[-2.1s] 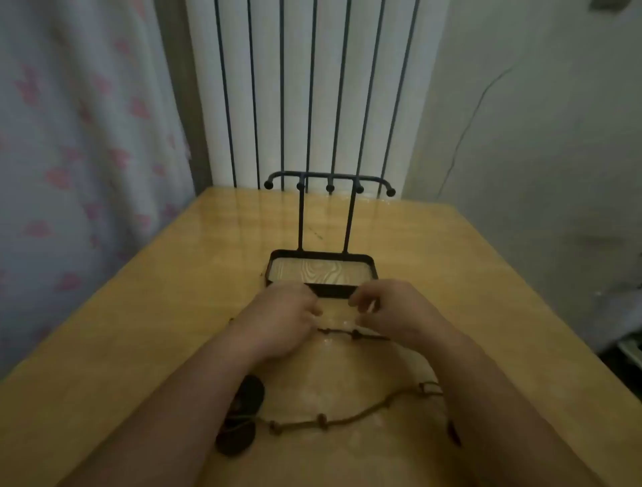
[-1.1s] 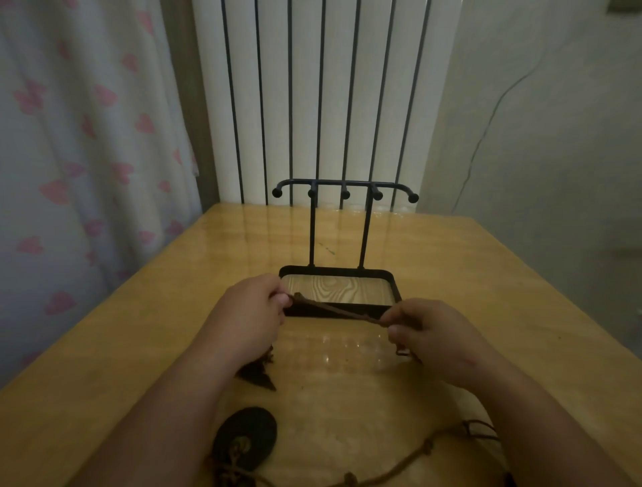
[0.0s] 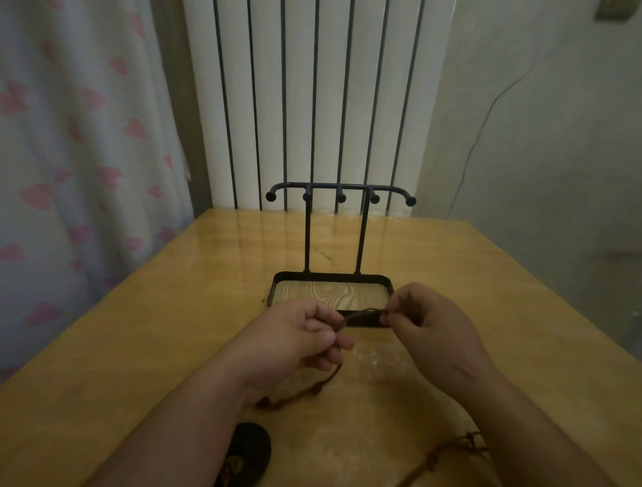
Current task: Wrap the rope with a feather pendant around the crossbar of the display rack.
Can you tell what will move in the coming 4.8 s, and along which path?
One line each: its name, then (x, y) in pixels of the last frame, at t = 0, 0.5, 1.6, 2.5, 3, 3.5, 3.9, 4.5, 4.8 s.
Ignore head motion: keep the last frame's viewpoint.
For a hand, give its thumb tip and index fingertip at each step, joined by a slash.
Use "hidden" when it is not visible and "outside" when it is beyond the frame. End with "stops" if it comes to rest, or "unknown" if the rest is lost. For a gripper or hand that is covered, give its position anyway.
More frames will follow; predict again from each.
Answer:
left hand: (330, 337)/(343, 324) (342, 321)/(346, 304) (354, 343)/(354, 326) (349, 317)/(357, 324) (345, 321)/(351, 331) (349, 327)/(350, 335) (347, 327)/(346, 337) (346, 320)/(347, 336) (345, 319)/(346, 336)
right hand: (388, 310)/(384, 310) (373, 305)/(370, 305) (352, 337)/(356, 336) (360, 325)/(358, 332) (356, 333)/(356, 333) (355, 339)/(356, 339) (349, 338)/(354, 338) (346, 331)/(352, 330) (344, 329)/(351, 330)

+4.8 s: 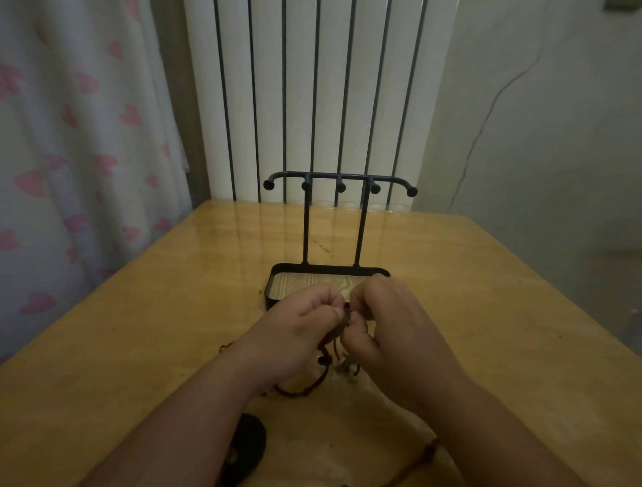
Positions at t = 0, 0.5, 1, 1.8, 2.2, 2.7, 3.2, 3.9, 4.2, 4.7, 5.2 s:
brown knotted cord with feather pendant: (326, 360) (326, 361) (326, 358) (327, 361) (328, 356) (328, 359) (335, 361) (336, 358) (339, 351) (336, 345) (337, 345)
left hand: (343, 310)/(344, 327) (344, 304)/(349, 323) (343, 301)/(349, 316) (340, 315)/(342, 323) (338, 300)/(343, 315) (335, 302)/(337, 314) (335, 306)/(338, 317) (337, 297)/(341, 313) (332, 291)/(342, 307) (332, 293)/(337, 311) (327, 300)/(331, 325)
right hand: (342, 320)/(349, 321) (347, 318)/(352, 320) (348, 311)/(349, 316) (345, 320)/(345, 323) (349, 310)/(351, 313) (345, 312)/(338, 308) (348, 311)/(351, 315) (343, 308)/(339, 312) (350, 295)/(344, 302) (344, 305)/(336, 305) (370, 309)/(364, 304)

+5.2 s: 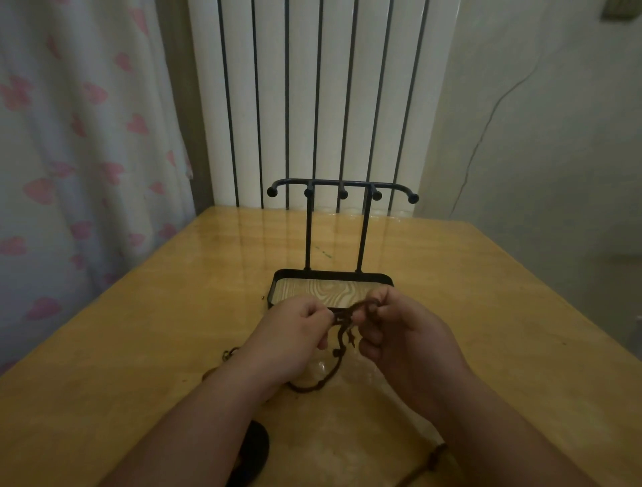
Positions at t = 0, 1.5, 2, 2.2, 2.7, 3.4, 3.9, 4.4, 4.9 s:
brown knotted cord with feather pendant: (340, 351) (339, 343) (336, 347) (341, 349) (339, 348) (336, 345) (345, 352) (358, 362) (357, 364)
left hand: (329, 306)/(334, 330) (319, 312)/(329, 309) (327, 306)/(332, 285) (336, 310)/(341, 298) (335, 308)/(338, 294) (299, 293)/(299, 280) (305, 296)/(304, 286) (330, 315)/(338, 317) (343, 320)/(347, 324)
right hand: (373, 315)/(367, 310) (365, 306)/(349, 305) (389, 289)/(377, 281) (398, 285)/(389, 277) (361, 326)/(355, 318) (332, 354)/(333, 347) (354, 353)/(339, 355) (352, 323)/(345, 332) (346, 326)/(340, 332)

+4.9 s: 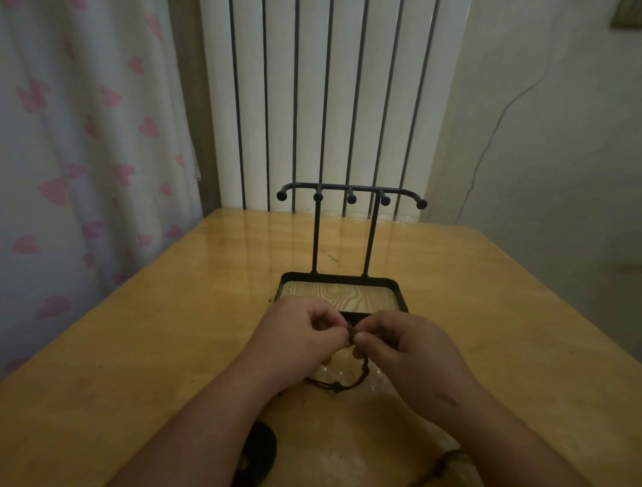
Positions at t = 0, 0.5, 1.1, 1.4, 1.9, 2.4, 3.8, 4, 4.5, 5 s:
brown knotted cord with feather pendant: (365, 369) (365, 369) (356, 372) (362, 379) (361, 374) (358, 358) (352, 346) stops
left hand: (351, 324)/(354, 328) (347, 327)/(349, 340) (345, 324)/(348, 341) (346, 326)/(350, 344) (354, 328)/(359, 337) (347, 316)/(352, 327) (327, 310)/(334, 323) (327, 310)/(335, 323) (327, 306)/(338, 316) (326, 304)/(337, 319)
right hand: (354, 330)/(348, 336) (355, 334)/(348, 335) (352, 334)/(343, 329) (353, 336)/(352, 337) (354, 335)/(357, 339) (365, 320)/(360, 322) (370, 323)/(372, 313) (366, 316)/(362, 318) (365, 332)/(366, 314) (384, 307)/(372, 313)

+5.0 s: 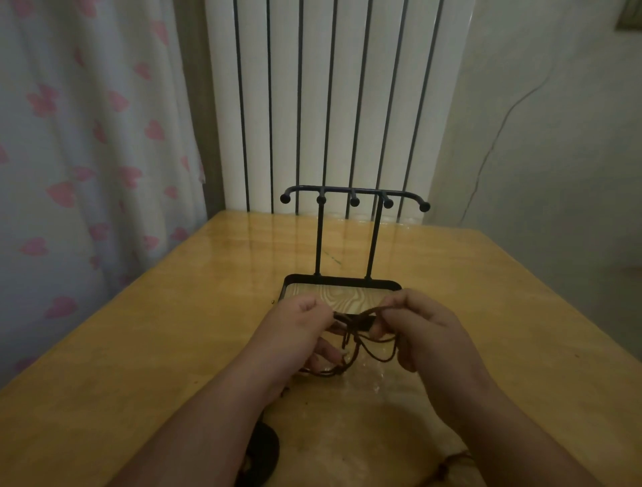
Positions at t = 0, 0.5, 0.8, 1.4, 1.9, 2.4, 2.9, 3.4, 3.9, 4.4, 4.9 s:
left hand: (329, 306)/(340, 321) (335, 309)/(345, 319) (338, 315)/(347, 325) (341, 317)/(350, 326) (333, 305)/(345, 323) (331, 315)/(340, 322) (336, 307)/(343, 312) (319, 311)/(336, 303) (335, 315)/(342, 303) (337, 316)/(349, 302) (343, 306)/(356, 300)
right hand: (387, 310)/(374, 316) (388, 333)/(379, 322) (368, 319)/(365, 329) (368, 318)/(363, 322) (389, 293)/(374, 323) (430, 278)/(423, 298) (428, 280)/(406, 303) (448, 292)/(432, 284) (421, 293)/(409, 294) (398, 306)/(404, 278) (367, 318)/(358, 330)

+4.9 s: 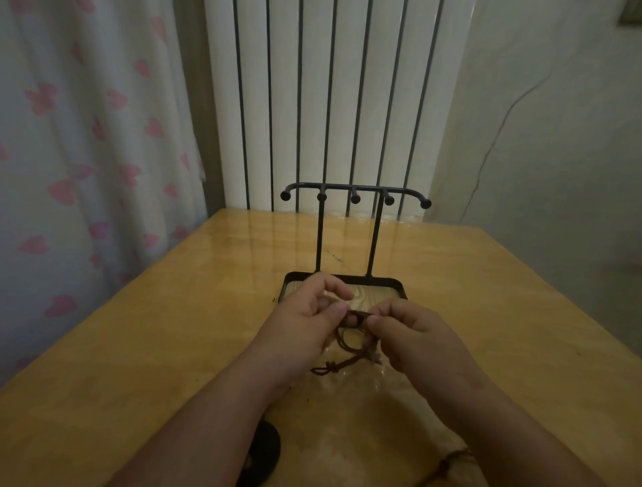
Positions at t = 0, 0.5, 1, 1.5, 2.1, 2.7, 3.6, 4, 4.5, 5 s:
brown knotted cord with feather pendant: (359, 353) (398, 386) (402, 395) (405, 401) (412, 395) (411, 389) (402, 389) (401, 388) (393, 385) (396, 405)
left hand: (343, 304)/(357, 298) (347, 314)/(362, 309) (350, 315)/(355, 304) (353, 318)/(356, 307) (356, 320)/(360, 308) (357, 323)/(359, 319) (365, 332)/(367, 336) (365, 325)/(367, 334) (357, 321)/(361, 334) (359, 325)/(362, 336)
right hand: (368, 315)/(359, 327) (385, 327)/(376, 337) (366, 317)/(362, 323) (365, 322)/(360, 338) (366, 314)/(361, 344) (372, 311)/(366, 349) (369, 319)/(370, 353) (369, 319)/(370, 353) (371, 317)/(358, 318) (353, 331)/(354, 331)

